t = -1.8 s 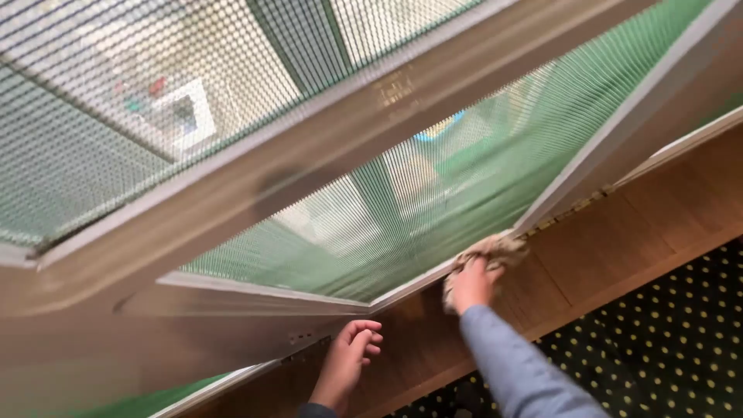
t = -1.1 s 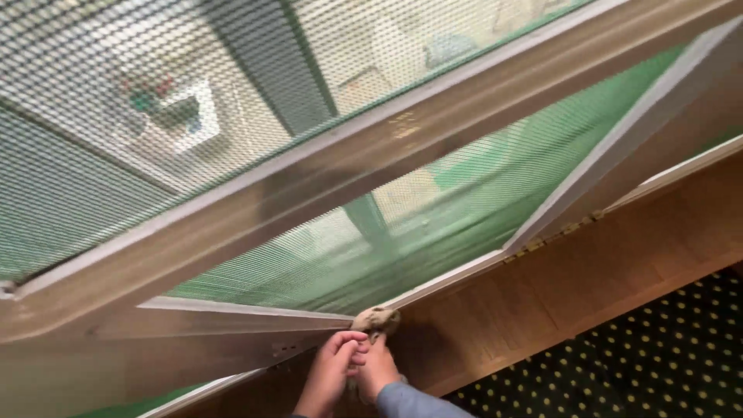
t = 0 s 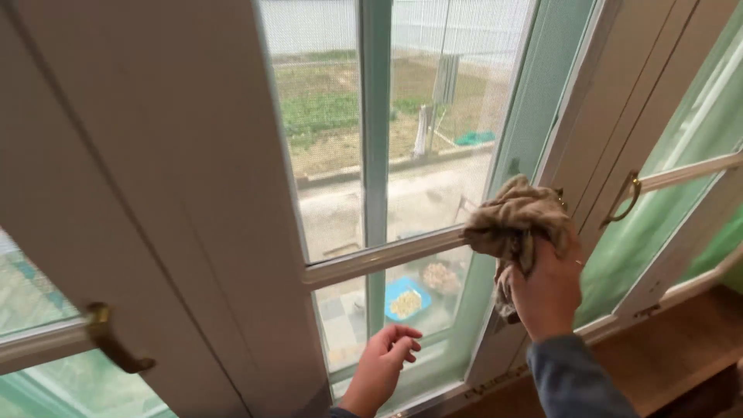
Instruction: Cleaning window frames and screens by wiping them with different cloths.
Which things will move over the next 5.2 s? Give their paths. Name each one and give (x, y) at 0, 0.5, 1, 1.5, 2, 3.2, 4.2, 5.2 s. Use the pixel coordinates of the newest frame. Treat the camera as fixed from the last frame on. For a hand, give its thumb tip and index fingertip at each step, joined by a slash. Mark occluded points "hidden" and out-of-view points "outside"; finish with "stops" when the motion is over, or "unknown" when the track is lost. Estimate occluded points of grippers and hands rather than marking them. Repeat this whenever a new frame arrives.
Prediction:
beige cleaning cloth: (519, 228) (411, 240) (282, 374) outside (105, 318) outside outside outside
left hand: (408, 341)/(420, 339) (364, 316)/(379, 319) (194, 393)/(199, 379) outside outside outside outside outside
right hand: (519, 260)/(528, 230) (387, 278)/(391, 241) (308, 363)/(303, 334) outside/(125, 388) (106, 356)/(90, 298) outside outside outside

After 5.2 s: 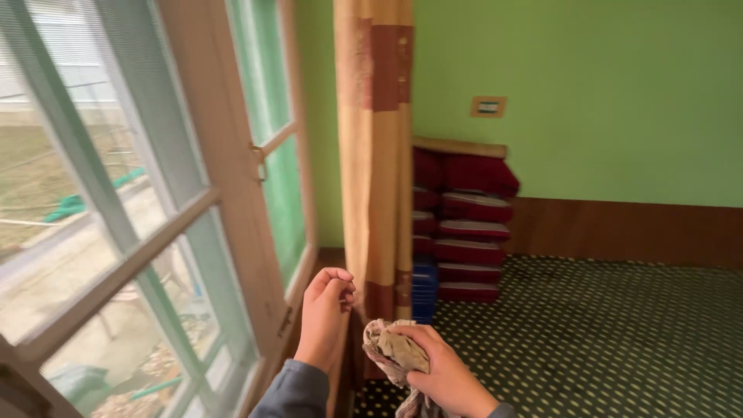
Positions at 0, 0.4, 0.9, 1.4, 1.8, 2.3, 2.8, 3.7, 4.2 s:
beige cleaning cloth: (397, 354) (323, 290) (235, 179) (185, 207) (72, 294) (217, 191) (62, 332) (276, 143) (289, 136)
left hand: (343, 288)/(347, 282) (255, 274)/(259, 269) (201, 263)/(207, 258) (140, 307)/(149, 296) (42, 395)/(41, 367) (24, 381)/outside (8, 399)/(21, 386) (189, 266)/(181, 255) (253, 233)/(244, 222)
right hand: (416, 376)/(389, 331) (335, 298)/(320, 259) (256, 207)/(230, 169) (194, 226)/(162, 196) (90, 346)/(8, 327) (228, 209)/(208, 176) (103, 356)/(38, 334) (286, 173)/(272, 147) (296, 153)/(288, 140)

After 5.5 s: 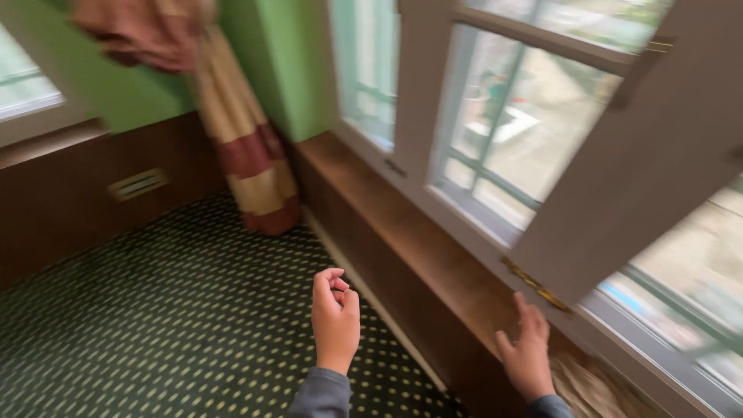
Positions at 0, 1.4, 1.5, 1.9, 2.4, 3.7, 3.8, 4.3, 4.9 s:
left hand: (347, 294)/(343, 275) (82, 248)/(66, 242) (56, 245)/(42, 241) outside outside outside outside outside outside
right hand: (501, 336)/(517, 295) (236, 208)/(231, 193) (220, 208)/(213, 195) (147, 222)/(145, 216) (67, 212)/(62, 209) outside outside outside/(21, 203) outside

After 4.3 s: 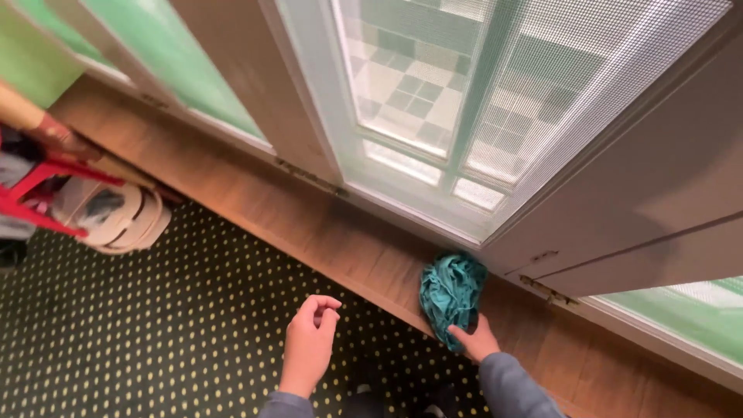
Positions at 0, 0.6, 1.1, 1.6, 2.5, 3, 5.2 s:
teal cleaning cloth: (452, 296) (486, 334) (647, 359) outside outside outside (156, 197)
left hand: (330, 312)/(341, 310) (418, 285)/(425, 274) (589, 349)/(594, 266) outside (655, 337)/(631, 331) outside (56, 154)/(141, 153)
right hand: (450, 325)/(474, 309) (515, 332)/(523, 336) outside/(727, 390) outside outside outside unknown

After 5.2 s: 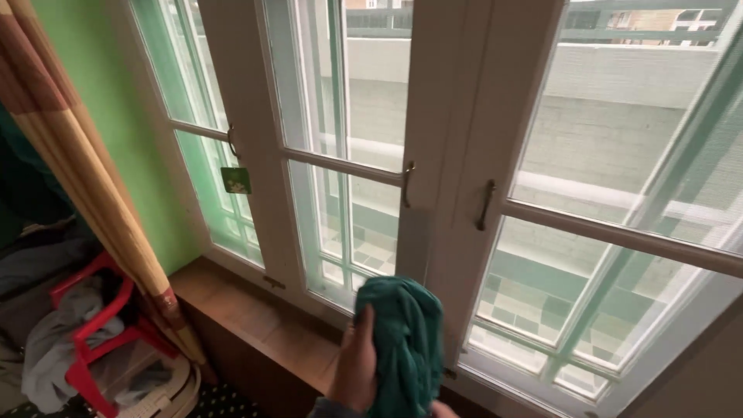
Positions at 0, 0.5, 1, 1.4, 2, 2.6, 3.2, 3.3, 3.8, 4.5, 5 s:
teal cleaning cloth: (402, 344) (374, 286) (410, 282) (453, 246) (469, 285) (474, 280) (442, 277) (433, 273) (406, 253) (413, 272) (408, 274)
left hand: (367, 303)/(385, 311) (339, 246)/(355, 244) (371, 216)/(374, 221) (438, 225)/(421, 236) (456, 245)/(450, 255) (464, 232)/(467, 246) (440, 246)/(426, 258) (426, 248)/(424, 260) (401, 238)/(404, 247) (402, 239)/(408, 250) (398, 246)/(400, 255)

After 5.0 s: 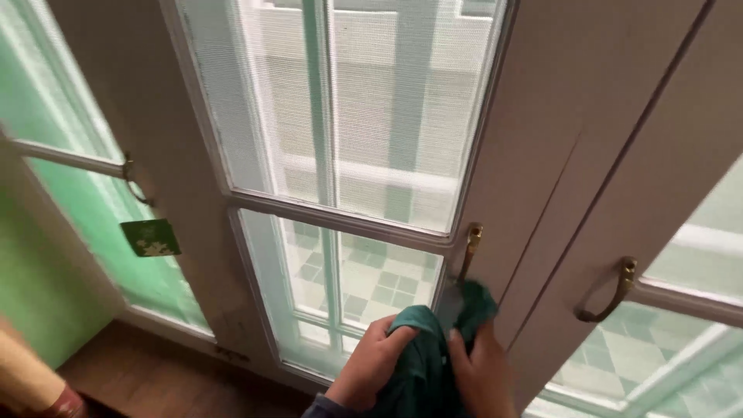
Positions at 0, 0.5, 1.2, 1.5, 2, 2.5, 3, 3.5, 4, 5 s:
teal cleaning cloth: (430, 354) (418, 364) (239, 401) (142, 404) (102, 387) (85, 339) (219, 268) (192, 272) (203, 291) (74, 21)
left hand: (418, 326)/(421, 338) (368, 315)/(381, 319) (228, 396)/(243, 356) (97, 412)/(134, 357) (65, 362)/(88, 369) outside/(16, 287) (143, 295)/(129, 312) (185, 270)/(171, 287) (187, 283)/(171, 301) outside
right hand: (454, 332)/(469, 326) (465, 300)/(472, 284) (256, 384)/(235, 371) (172, 395)/(152, 369) outside/(128, 355) (156, 364)/(161, 342) (259, 285)/(270, 244) (224, 212)/(215, 181) (240, 249)/(230, 219) outside

